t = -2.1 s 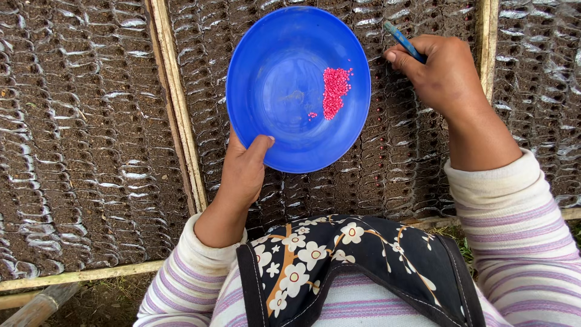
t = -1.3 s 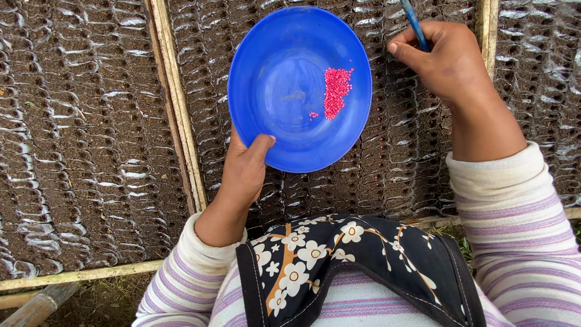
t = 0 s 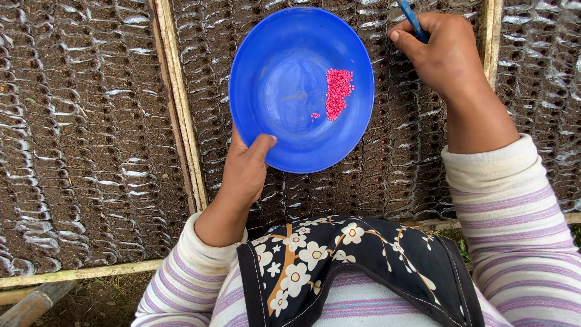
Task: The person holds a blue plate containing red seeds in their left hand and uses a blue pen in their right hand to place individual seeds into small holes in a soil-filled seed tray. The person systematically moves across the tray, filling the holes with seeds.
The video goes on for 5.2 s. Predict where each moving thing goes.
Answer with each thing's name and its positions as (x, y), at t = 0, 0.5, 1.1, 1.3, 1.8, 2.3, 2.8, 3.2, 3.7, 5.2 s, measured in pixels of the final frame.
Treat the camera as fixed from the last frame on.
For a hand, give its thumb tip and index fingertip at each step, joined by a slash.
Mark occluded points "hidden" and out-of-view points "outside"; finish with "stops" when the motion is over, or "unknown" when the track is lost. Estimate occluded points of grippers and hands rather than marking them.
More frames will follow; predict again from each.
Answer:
blue pen: (413, 18) (378, 41) (419, 9) (419, 9) outside (415, 9) (422, 18) (377, 34) (370, 31) (387, 40)
right hand: (393, 34)/(396, 39) (359, 70)/(370, 68) (394, 23)/(397, 29) (394, 22)/(396, 27) outside outside/(416, 1) outside/(414, 11) (347, 85)/(362, 35) (336, 85)/(368, 9) (366, 71)/(374, 66)

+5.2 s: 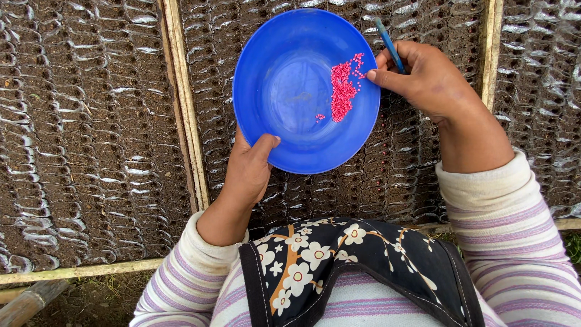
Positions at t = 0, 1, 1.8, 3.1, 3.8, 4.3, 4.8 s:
blue plastic plate with red seeds: (306, 91) (299, 91) (299, 90) (297, 88) (299, 88) (296, 88) (293, 90)
blue pen: (390, 45) (412, 1) (401, 6) outside (375, 12) outside outside
left hand: (275, 139)/(265, 106) (270, 136)/(257, 106) (270, 136)/(258, 105) (269, 134)/(256, 103) (269, 134)/(257, 102) (268, 132)/(255, 101) (266, 132)/(251, 102)
right hand: (369, 76)/(377, 70) (394, 16)/(399, 22) (383, 19)/(386, 26) outside/(396, 3) (356, 43)/(359, 45) outside outside

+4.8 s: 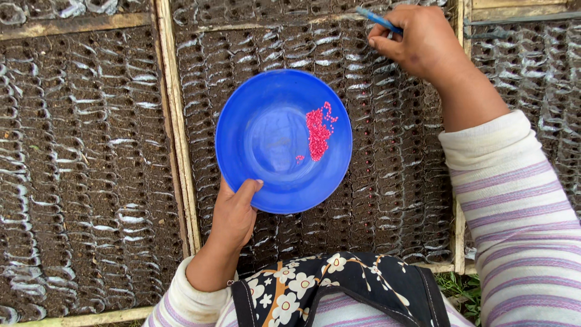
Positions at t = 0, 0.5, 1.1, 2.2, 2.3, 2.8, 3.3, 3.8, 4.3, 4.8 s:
blue plastic plate with red seeds: (283, 141) (285, 145) (280, 154) (276, 171) (275, 171) (278, 160) (281, 148) (287, 158) (289, 153) (290, 152)
blue pen: (380, 21) (387, 15) (379, 19) (380, 54) (388, 44) (383, 45) (380, 40) (358, 78) (360, 79) (359, 83)
left hand: (258, 181)/(244, 151) (259, 177)/(248, 155) (261, 174)/(245, 161) (253, 196)/(238, 190) (252, 195)/(237, 188) (259, 181)/(244, 170) (264, 164)/(247, 150) (261, 191)/(251, 175) (263, 188)/(254, 167) (266, 187)/(258, 164)
right hand: (372, 41)/(374, 39) (372, 37)/(372, 32) (371, 32)/(367, 26) (382, 62)/(372, 55) (381, 59)/(372, 52) (373, 55)/(365, 51) (370, 54)/(364, 52) (345, 103)/(345, 102) (345, 101)/(340, 101) (342, 109)/(347, 109)

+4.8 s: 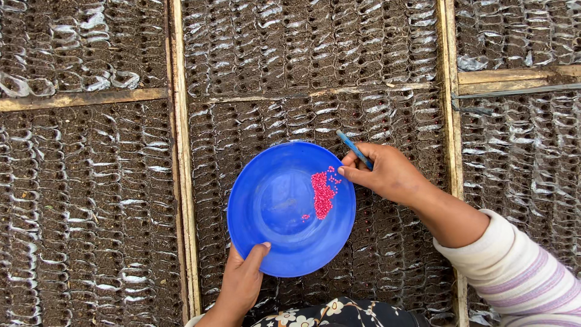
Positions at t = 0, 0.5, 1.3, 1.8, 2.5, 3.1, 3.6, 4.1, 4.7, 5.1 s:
blue plastic plate with red seeds: (290, 209) (288, 209) (281, 209) (284, 211) (287, 206) (279, 200) stops
blue pen: (355, 150) (386, 88) (375, 94) (376, 90) (347, 145) (351, 82) (334, 134) (344, 127) (356, 84) (354, 96)
left hand: (265, 245)/(259, 220) (263, 244)/(255, 221) (259, 238)/(244, 219) (259, 241)/(244, 219) (262, 244)/(255, 220) (256, 240)/(246, 214) stops
right hand: (340, 173)/(344, 173) (365, 107)/(369, 112) (362, 101)/(363, 100) (365, 94)/(367, 89) (334, 166)/(337, 166) (338, 96)/(340, 97) (318, 162)/(322, 157) (324, 148)/(326, 149) (341, 98)/(344, 102) (341, 110)/(343, 111)

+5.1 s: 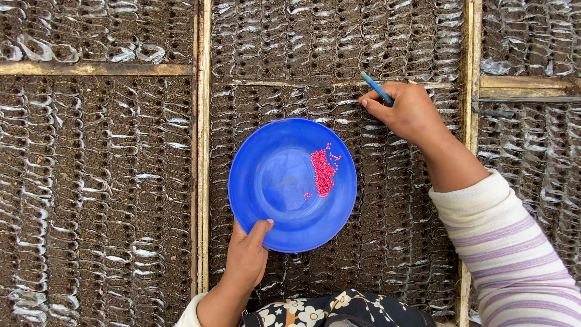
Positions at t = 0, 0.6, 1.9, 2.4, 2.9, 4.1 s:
blue pen: (378, 89) (350, 123) (373, 108) (347, 132) (381, 107) (369, 128)
right hand: (363, 102)/(364, 104) (334, 148)/(337, 147) (364, 124)/(364, 123) (334, 157)/(342, 151) (363, 127)/(364, 128) (358, 141)/(357, 140)

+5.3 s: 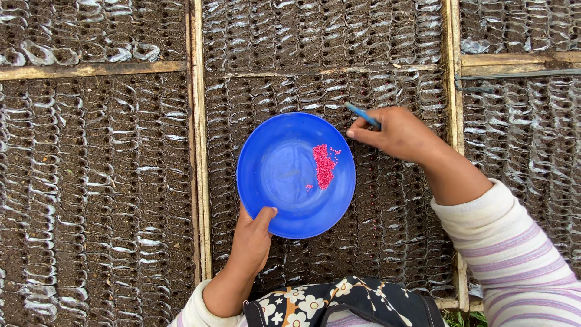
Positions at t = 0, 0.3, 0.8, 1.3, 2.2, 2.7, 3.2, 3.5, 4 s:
blue plastic plate with red seeds: (296, 175) (297, 176) (289, 171) (286, 170) (279, 171) (292, 177) (300, 180) (286, 178) (275, 176)
blue pen: (364, 116) (351, 129) (374, 114) (371, 121) (366, 140) (367, 136) (374, 135) (388, 134) (373, 150)
left hand: (273, 210)/(263, 181) (273, 211)/(263, 182) (268, 208)/(254, 176) (266, 202)/(254, 178) (259, 204)/(246, 180) (267, 210)/(258, 184) (272, 215)/(264, 184) (259, 212)/(253, 185) (250, 209)/(242, 182)
right hand: (350, 137)/(351, 139) (341, 154)/(348, 150) (357, 138)/(357, 139) (364, 141)/(362, 139) (358, 150)/(354, 148) (350, 151)/(349, 149) (352, 156)/(356, 156) (362, 153)/(363, 149) (360, 161)/(358, 159)

